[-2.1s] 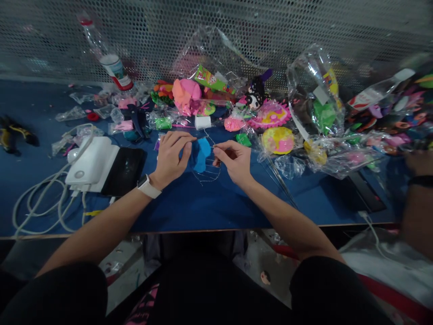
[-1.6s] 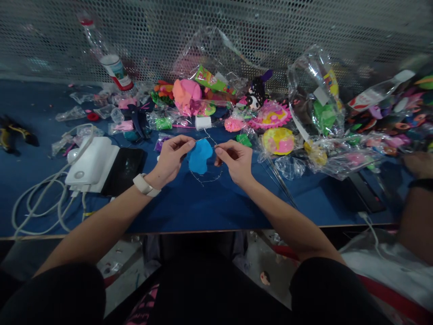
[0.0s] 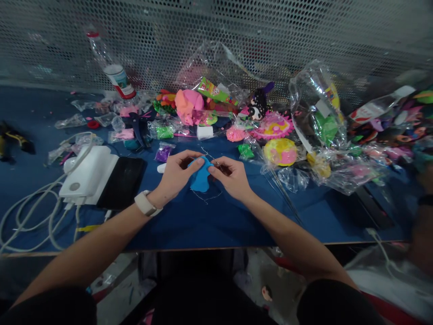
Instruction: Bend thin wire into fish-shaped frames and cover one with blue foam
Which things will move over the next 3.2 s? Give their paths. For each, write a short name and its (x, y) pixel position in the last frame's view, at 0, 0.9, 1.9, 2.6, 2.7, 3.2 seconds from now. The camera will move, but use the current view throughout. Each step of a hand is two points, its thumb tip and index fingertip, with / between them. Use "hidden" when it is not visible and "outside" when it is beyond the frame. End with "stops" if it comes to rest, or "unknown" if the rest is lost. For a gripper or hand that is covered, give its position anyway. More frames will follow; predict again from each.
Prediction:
wire fish frame with blue foam clay: (202, 176) (206, 171) (207, 168) (207, 162) stops
left hand: (206, 160)/(205, 158) (211, 167)/(203, 175) (211, 167)/(203, 172) (208, 164)/(205, 168) (209, 166)/(204, 169) (212, 170)/(205, 173)

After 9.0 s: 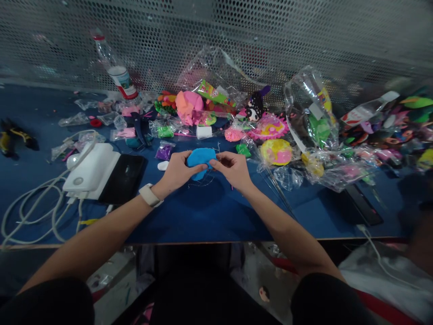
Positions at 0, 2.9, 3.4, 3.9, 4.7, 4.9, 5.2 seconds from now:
wire fish frame with blue foam clay: (201, 162) (203, 177) (198, 184) stops
right hand: (209, 162)/(213, 164) (158, 190)/(153, 168) (165, 172)/(155, 164) (176, 168)/(167, 154) (224, 170)/(213, 145) (220, 164)/(213, 145) (215, 169)/(213, 164)

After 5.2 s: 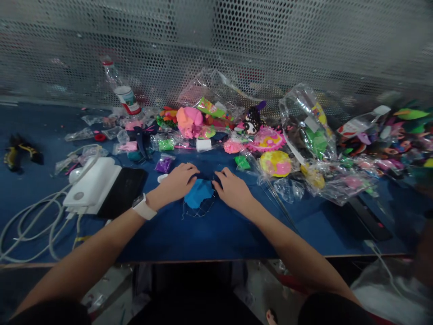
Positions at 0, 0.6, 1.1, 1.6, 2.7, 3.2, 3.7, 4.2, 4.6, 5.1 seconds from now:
wire fish frame with blue foam clay: (200, 194) (200, 187) (208, 186) (212, 184) (211, 185) stops
left hand: (195, 176)/(201, 174) (198, 173)/(198, 181) (206, 179)/(203, 184) (208, 183)/(205, 186) (209, 183)/(207, 184) (209, 183)/(208, 183) (211, 183)/(205, 188) (206, 177)/(205, 179) (207, 179)/(207, 181) (210, 180)/(205, 185)
right hand: (214, 181)/(213, 176) (216, 172)/(218, 170) (205, 182)/(211, 183) (208, 179)/(214, 181) (213, 172)/(210, 177) (214, 173)/(212, 180) (211, 175)/(208, 179) stops

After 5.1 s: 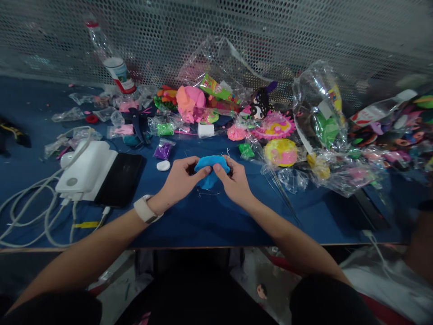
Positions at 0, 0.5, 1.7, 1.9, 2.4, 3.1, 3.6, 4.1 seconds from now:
left hand: (213, 168)/(207, 173) (208, 169)/(205, 170) (210, 172)/(205, 176) (211, 171)/(207, 171) (210, 169)/(207, 165) (206, 168)/(205, 155) (207, 169)/(211, 168) (210, 178)/(210, 166)
right hand: (213, 164)/(213, 170) (217, 161)/(217, 165) (209, 172)/(216, 162) (208, 173)/(215, 163) (207, 175)/(211, 164) (210, 169)/(210, 165) (211, 169)/(209, 162) (213, 165)/(210, 159)

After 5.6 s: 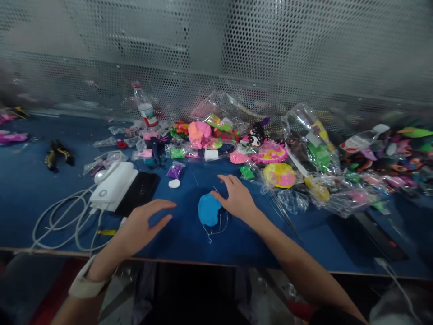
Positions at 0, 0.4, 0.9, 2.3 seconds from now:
wire fish frame with blue foam clay: (210, 210) (210, 212) (221, 214) hidden
left hand: (172, 214)/(177, 207) (152, 207)/(151, 193) (152, 207)/(148, 193) (153, 208)/(148, 191)
right hand: (211, 191)/(215, 178) (213, 192)/(212, 188) (194, 204)/(194, 187) (175, 247)/(161, 220)

